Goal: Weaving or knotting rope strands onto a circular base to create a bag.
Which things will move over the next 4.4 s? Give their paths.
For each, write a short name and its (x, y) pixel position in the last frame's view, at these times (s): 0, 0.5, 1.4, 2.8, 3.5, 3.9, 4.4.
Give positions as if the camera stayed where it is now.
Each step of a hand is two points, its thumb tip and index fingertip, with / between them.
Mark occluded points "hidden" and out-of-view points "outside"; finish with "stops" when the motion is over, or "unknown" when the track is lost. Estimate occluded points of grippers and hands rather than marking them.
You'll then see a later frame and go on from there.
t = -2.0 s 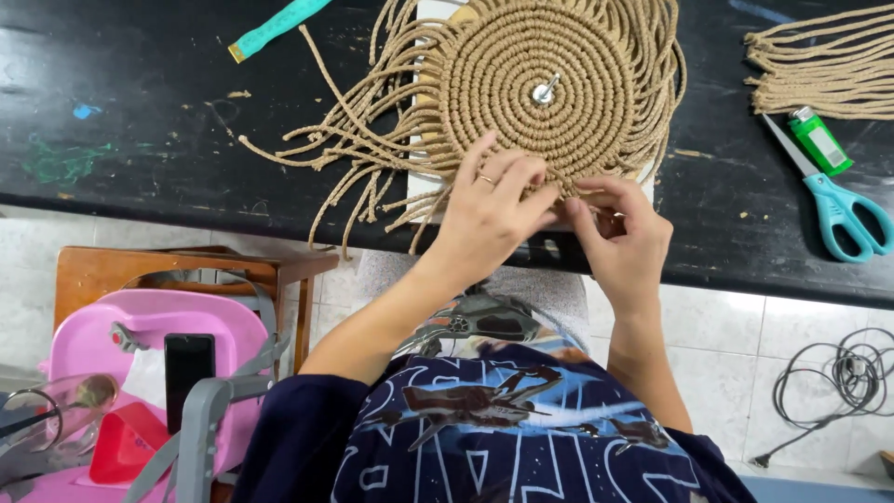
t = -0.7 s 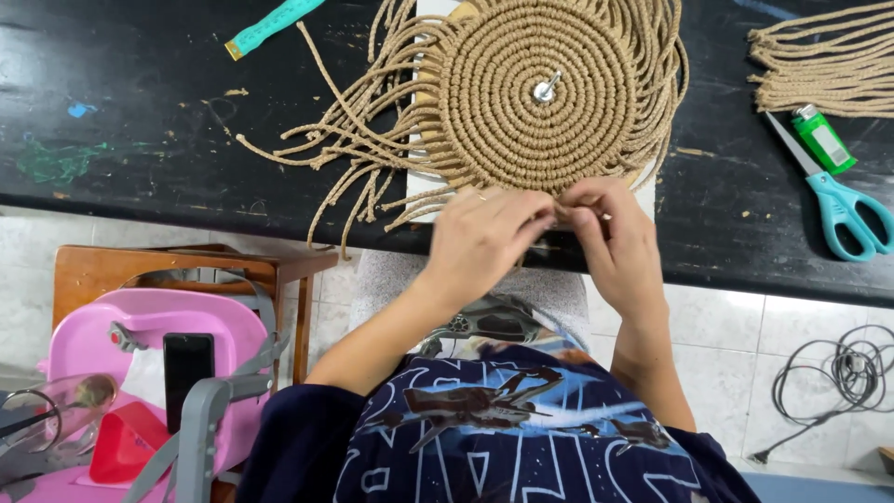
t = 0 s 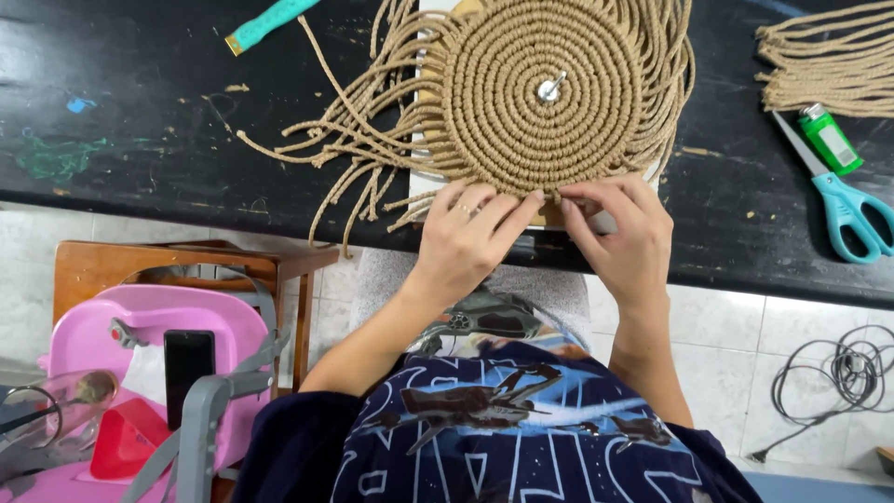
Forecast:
left hand: (528, 207)/(536, 200) (504, 244)/(511, 246) (560, 192)/(561, 178) (566, 235)/(548, 201) (531, 208)/(550, 196) (526, 219)/(535, 219) (552, 216)/(528, 186)

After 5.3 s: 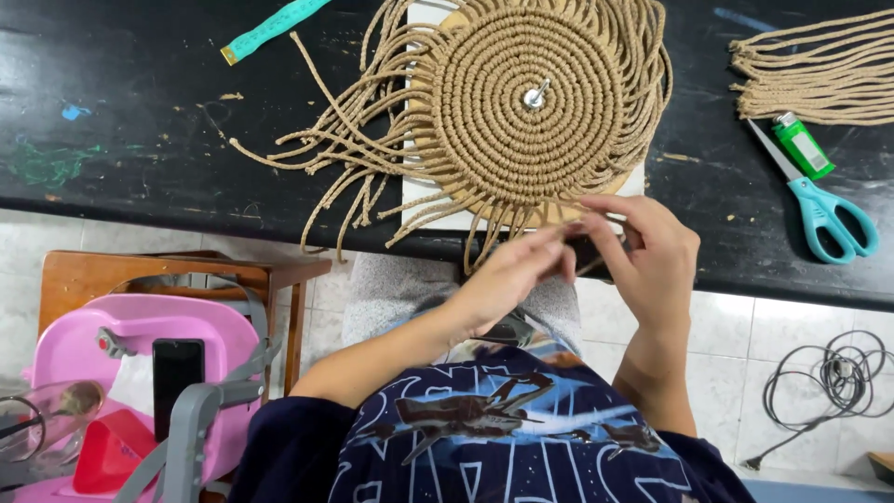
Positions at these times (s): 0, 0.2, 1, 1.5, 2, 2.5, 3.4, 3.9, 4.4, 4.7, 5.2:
left hand: (554, 243)/(583, 248) (563, 238)/(572, 236) (551, 228)/(544, 211) (556, 279)/(524, 260) (532, 210)/(536, 205) (525, 209)/(532, 207) (562, 180)/(561, 178) (557, 193)/(547, 192) (545, 213)/(541, 202) (541, 217)/(535, 211) (548, 234)/(535, 214)
right hand: (575, 214)/(580, 202) (560, 246)/(551, 216) (564, 218)/(571, 216) (566, 215)/(570, 216) (563, 220)/(568, 201) (566, 202)/(566, 193) (605, 195)/(566, 195) (561, 203)/(561, 189) (556, 209)/(564, 210) stops

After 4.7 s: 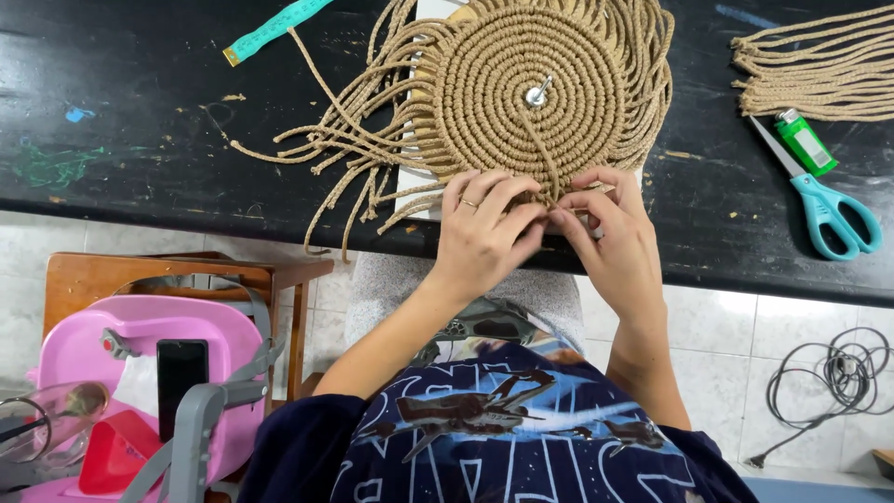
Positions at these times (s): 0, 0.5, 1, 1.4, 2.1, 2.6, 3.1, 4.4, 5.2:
left hand: (545, 214)/(539, 208) (552, 230)/(538, 210) (520, 210)/(524, 202) (518, 246)/(518, 244) (555, 202)/(507, 103) (545, 217)/(516, 81) (554, 230)/(536, 110) (567, 252)/(580, 164) (569, 258)/(580, 162)
right hand: (552, 208)/(562, 207) (556, 206)/(560, 207) (555, 198)/(559, 189) (553, 187)/(560, 184) (571, 207)/(577, 172) (572, 215)/(603, 163) (578, 248)/(585, 248) (600, 312)/(592, 310) (593, 203)/(615, 209)

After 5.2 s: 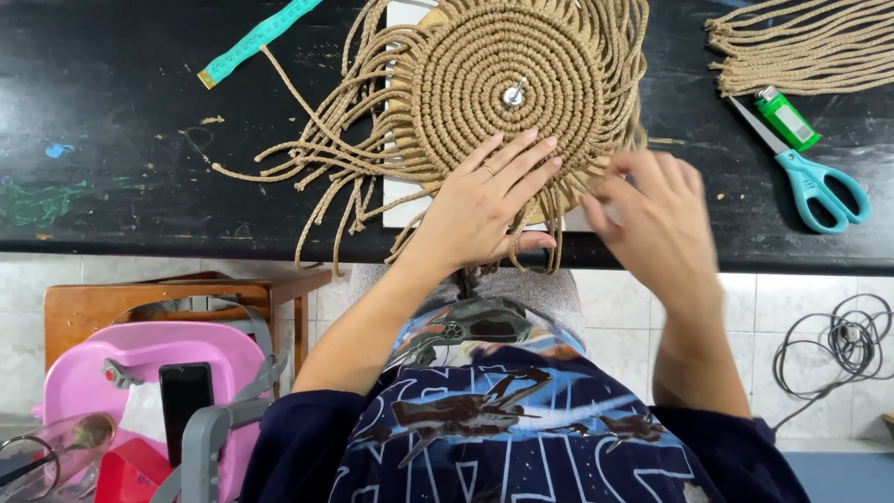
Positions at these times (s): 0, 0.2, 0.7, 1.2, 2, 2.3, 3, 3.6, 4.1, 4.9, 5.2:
left hand: (560, 253)/(564, 156) (559, 248)/(560, 159) (558, 248)/(560, 160) (558, 247)/(559, 161) (560, 255)/(563, 158) (559, 248)/(558, 160) (561, 247)/(559, 161) (561, 249)/(561, 162) (555, 306)/(532, 200) (425, 266)/(407, 236) (407, 257)/(368, 216)
right hand: (580, 195)/(603, 200) (642, 244)/(658, 249) (636, 313)/(622, 317) (606, 360)/(588, 301) (599, 196)/(615, 203) (662, 259)/(647, 273) (617, 163)/(635, 127) (668, 220)/(688, 234) (640, 300)/(625, 285) (558, 202)/(519, 70) (554, 207)/(509, 74)

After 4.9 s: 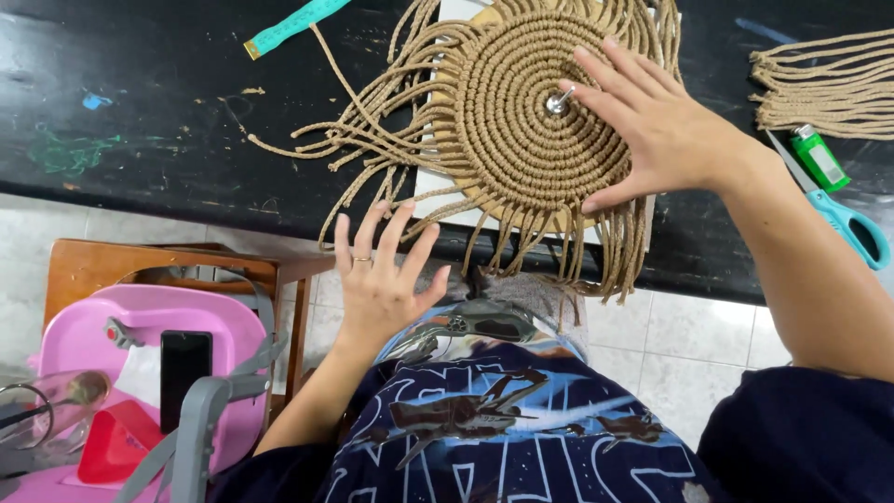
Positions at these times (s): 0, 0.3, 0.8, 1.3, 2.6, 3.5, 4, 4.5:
left hand: (449, 263)/(435, 230) (434, 251)/(399, 206) (448, 260)/(424, 217) (453, 268)/(423, 215) (507, 217)/(549, 89) (540, 200)/(564, 82) (550, 170)/(565, 81) (525, 136)/(546, 77)
right hand: (589, 215)/(568, 80) (584, 219)/(557, 82) (563, 219)/(556, 85) (507, 191)/(581, 94) (555, 146)/(593, 64) (542, 194)/(587, 72) (598, 139)/(586, 75) (580, 154)/(580, 85)

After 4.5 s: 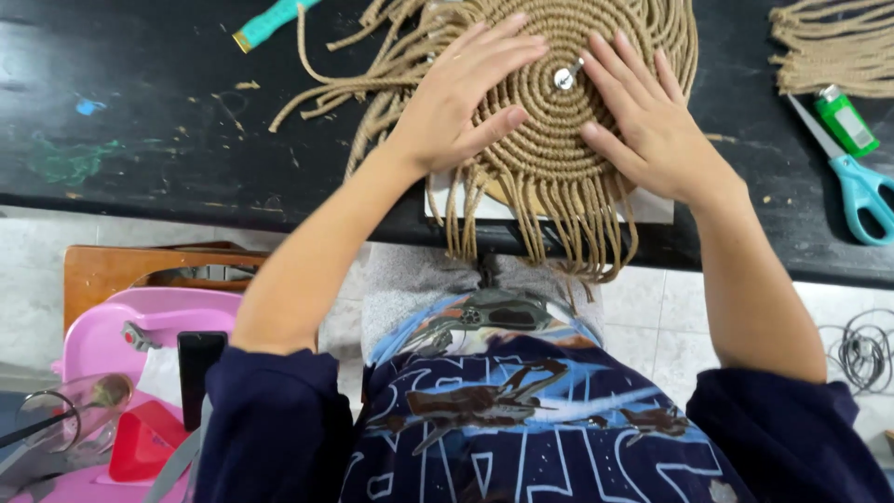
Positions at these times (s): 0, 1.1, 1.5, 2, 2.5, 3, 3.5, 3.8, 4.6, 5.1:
left hand: (527, 113)/(546, 49) (512, 171)/(503, 129) (546, 193)/(506, 194) (506, 212)/(499, 212) (522, 288)/(533, 276) (537, 184)/(523, 177) (526, 205)/(514, 187) (500, 244)/(481, 239) (504, 183)/(498, 167) (480, 184)/(469, 190)
right hand: (586, 129)/(582, 55) (546, 196)/(544, 184) (553, 218)/(559, 176) (543, 204)/(536, 189) (548, 244)/(514, 199) (566, 180)/(576, 149) (537, 195)/(538, 189) (540, 194)/(549, 185) (534, 199)/(543, 174) (523, 176)/(525, 172)

